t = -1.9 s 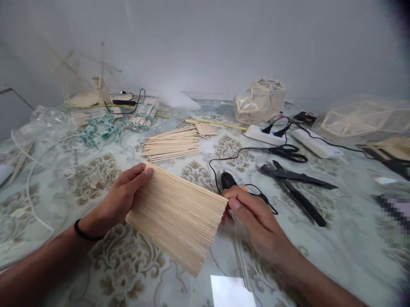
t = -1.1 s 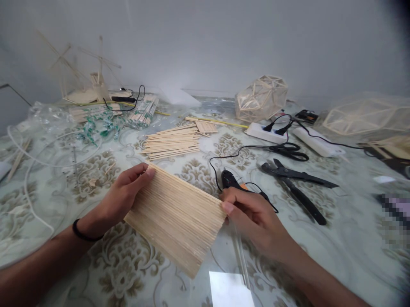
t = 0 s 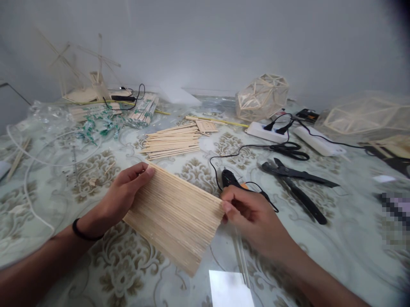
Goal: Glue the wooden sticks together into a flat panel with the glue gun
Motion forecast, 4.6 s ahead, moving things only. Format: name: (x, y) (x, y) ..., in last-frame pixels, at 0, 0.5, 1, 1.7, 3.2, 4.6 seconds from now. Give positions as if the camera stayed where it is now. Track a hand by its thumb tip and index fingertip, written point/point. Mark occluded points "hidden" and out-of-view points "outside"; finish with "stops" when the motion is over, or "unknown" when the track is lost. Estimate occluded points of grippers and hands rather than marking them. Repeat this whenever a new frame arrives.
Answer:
flat panel of wooden sticks: (174, 217) (174, 220) (173, 216) (172, 218) (140, 266) (130, 293)
black cutting pliers: (292, 180) (292, 180) (292, 180) (292, 180) hidden (196, 261)
left hand: (155, 170)/(151, 183) (155, 168)/(150, 180) (154, 168)/(148, 181) (158, 170)/(151, 183) (170, 204)/(152, 202) (175, 284)/(152, 258)

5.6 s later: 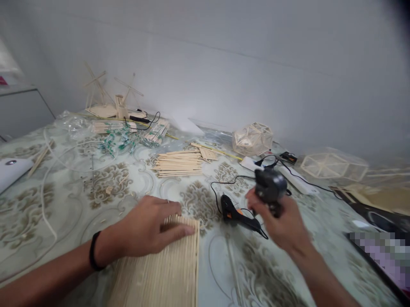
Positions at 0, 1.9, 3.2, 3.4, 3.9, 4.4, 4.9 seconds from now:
flat panel of wooden sticks: (160, 273) (195, 244) (196, 248) (194, 248) (192, 246) (193, 246) (196, 247)
black cutting pliers: (270, 189) (285, 213) stops
left hand: (191, 228)/(169, 228) (176, 203)/(162, 213) (169, 200)/(160, 216) (168, 200)/(159, 216) (168, 198)/(160, 214) (169, 198)/(162, 212) (170, 198)/(164, 212)

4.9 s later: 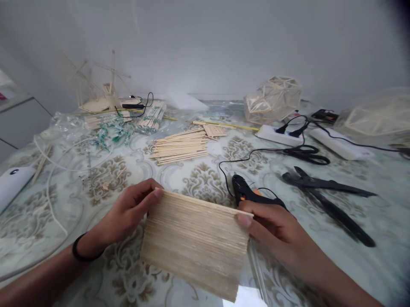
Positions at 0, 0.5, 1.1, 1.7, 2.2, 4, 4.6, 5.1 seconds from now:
flat panel of wooden sticks: (196, 242) (195, 246) (196, 245) (200, 243) (200, 247) (198, 247) (198, 244) (189, 255)
left hand: (161, 190)/(159, 205) (160, 192)/(156, 206) (158, 194)/(155, 207) (159, 195)/(160, 204) (157, 196)/(158, 196) (152, 193)/(160, 191) (161, 195)/(157, 207) (157, 198)/(149, 213)
right hand: (236, 212)/(258, 236) (236, 212)/(260, 236) (238, 212)/(260, 238) (244, 217)/(261, 241) (243, 221)/(252, 243) (242, 226)/(246, 245) (243, 227)/(251, 249) (235, 223)/(251, 251)

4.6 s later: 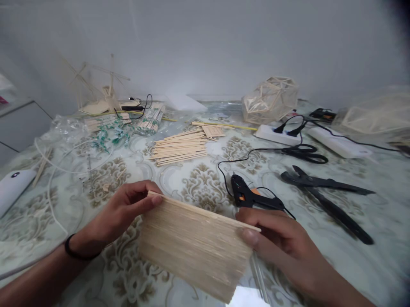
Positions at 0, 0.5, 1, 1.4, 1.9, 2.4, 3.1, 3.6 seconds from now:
flat panel of wooden sticks: (197, 244) (188, 255) (195, 258) (205, 262) (201, 267) (193, 269) (202, 277) (199, 281)
left hand: (160, 196)/(156, 208) (156, 199)/(149, 214) (165, 204)/(158, 218) (170, 205)/(167, 218) (171, 211)/(168, 222) (172, 214)/(162, 229) (180, 220)/(171, 235) (182, 226)/(175, 243)
right hand: (240, 226)/(250, 248) (233, 223)/(250, 250) (230, 224)/(253, 249) (234, 223)/(260, 248) (231, 227)/(253, 252) (224, 226)/(240, 250) (216, 233)/(239, 254) (214, 233)/(233, 257)

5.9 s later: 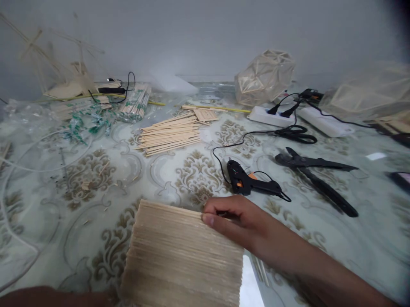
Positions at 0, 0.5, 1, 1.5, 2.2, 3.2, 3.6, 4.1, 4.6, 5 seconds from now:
flat panel of wooden sticks: (184, 259) (181, 262) (189, 271) (169, 297) (183, 273) (186, 289) (182, 284) (189, 283) (187, 285) (172, 228)
right hand: (196, 219)/(217, 235) (195, 221)/(204, 237) (193, 226)/(201, 244) (184, 241)/(195, 256) (199, 226)/(210, 244) (205, 228)/(220, 242) (204, 226)/(210, 240) (203, 230)/(217, 242) (203, 252)/(231, 256) (207, 211)/(226, 226)

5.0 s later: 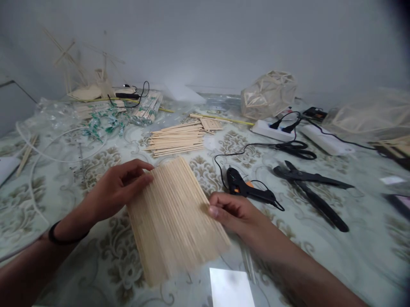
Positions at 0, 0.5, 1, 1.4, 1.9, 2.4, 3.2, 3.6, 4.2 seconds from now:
flat panel of wooden sticks: (174, 218) (180, 189) (190, 178) (190, 181) (188, 181) (178, 158) (177, 156) (146, 143) (152, 150)
left hand: (154, 178)/(153, 177) (157, 195)/(159, 192) (163, 196)/(159, 200) (160, 195)/(161, 196) (162, 196)/(161, 194) (161, 194)/(155, 205) (156, 188)/(161, 191) (148, 168)/(142, 176) (145, 168)/(147, 166)
right hand: (205, 205)/(221, 222) (214, 196)/(218, 218) (209, 199)/(204, 203) (205, 200)/(205, 207) (205, 196)/(203, 203) (204, 208)/(201, 195) (203, 210)/(207, 220) (208, 200)/(222, 215) (228, 177)/(224, 166)

